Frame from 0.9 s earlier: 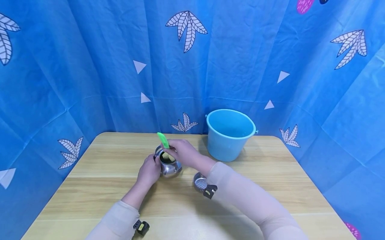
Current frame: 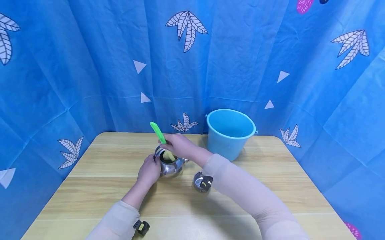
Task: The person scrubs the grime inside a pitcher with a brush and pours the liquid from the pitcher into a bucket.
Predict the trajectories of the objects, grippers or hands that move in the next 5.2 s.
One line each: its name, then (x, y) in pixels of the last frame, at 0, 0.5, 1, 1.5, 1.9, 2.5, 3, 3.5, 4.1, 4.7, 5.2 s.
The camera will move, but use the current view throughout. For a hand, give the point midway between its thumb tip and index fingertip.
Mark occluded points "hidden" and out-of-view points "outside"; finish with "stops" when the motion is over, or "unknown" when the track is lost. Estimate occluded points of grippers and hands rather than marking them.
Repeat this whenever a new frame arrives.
green-handled brush with yellow sponge head: (164, 142) (163, 141) (162, 140) (162, 139) (163, 138) (165, 136) (167, 136) (169, 136) (173, 138) (175, 140) (176, 142)
right hand: (157, 146) (156, 145) (157, 145) (157, 144) (157, 142) (158, 141) (160, 140) (161, 140) (163, 141) (166, 142) (167, 143)

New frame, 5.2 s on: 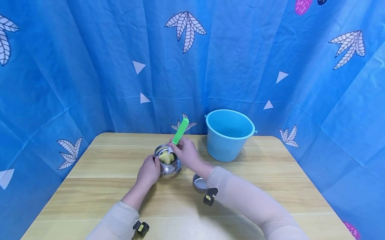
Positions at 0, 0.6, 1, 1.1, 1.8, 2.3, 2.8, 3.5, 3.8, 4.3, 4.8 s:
green-handled brush with yellow sponge head: (175, 143) (175, 144) (174, 145) (174, 146) (173, 148) (172, 149) (170, 149) (169, 149) (168, 149) (167, 147) (165, 145)
right hand: (166, 143) (165, 145) (165, 146) (165, 147) (164, 149) (164, 149) (162, 149) (162, 149) (161, 150) stops

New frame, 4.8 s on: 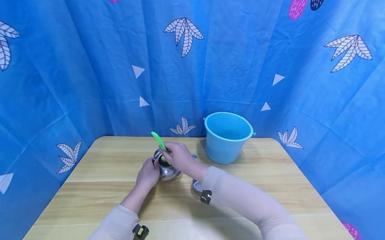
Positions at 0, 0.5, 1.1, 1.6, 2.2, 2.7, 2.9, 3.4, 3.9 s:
green-handled brush with yellow sponge head: (164, 148) (163, 147) (164, 145) (165, 143) (166, 142) (167, 141) (167, 141) stops
right hand: (157, 153) (156, 151) (157, 149) (158, 148) (159, 146) stops

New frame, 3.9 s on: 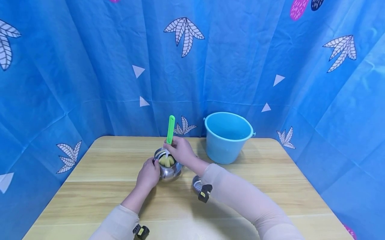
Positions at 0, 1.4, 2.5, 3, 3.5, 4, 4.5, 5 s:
green-handled brush with yellow sponge head: (170, 141) (174, 144) (174, 146) (174, 148) (172, 149) (171, 150) stops

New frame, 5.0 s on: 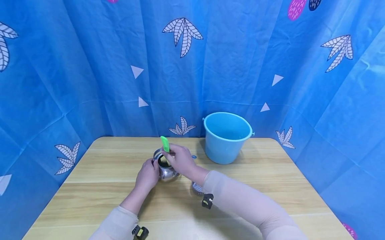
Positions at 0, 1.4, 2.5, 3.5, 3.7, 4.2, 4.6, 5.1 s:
green-handled brush with yellow sponge head: (167, 151) (163, 148) (162, 144) (165, 140) (165, 140) (165, 140) (167, 141) (169, 142)
right hand: (159, 152) (157, 153) (156, 148) (158, 144) (158, 144) (158, 143) (159, 144) (160, 145)

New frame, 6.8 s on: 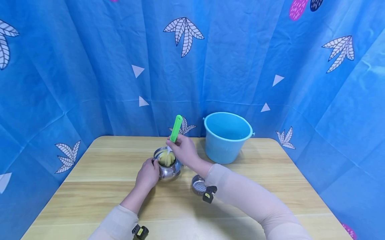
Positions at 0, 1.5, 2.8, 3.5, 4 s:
green-handled brush with yellow sponge head: (173, 141) (180, 135) (198, 133) (218, 135) (233, 135)
right hand: (164, 142) (170, 134) (190, 131) (211, 134) (225, 133)

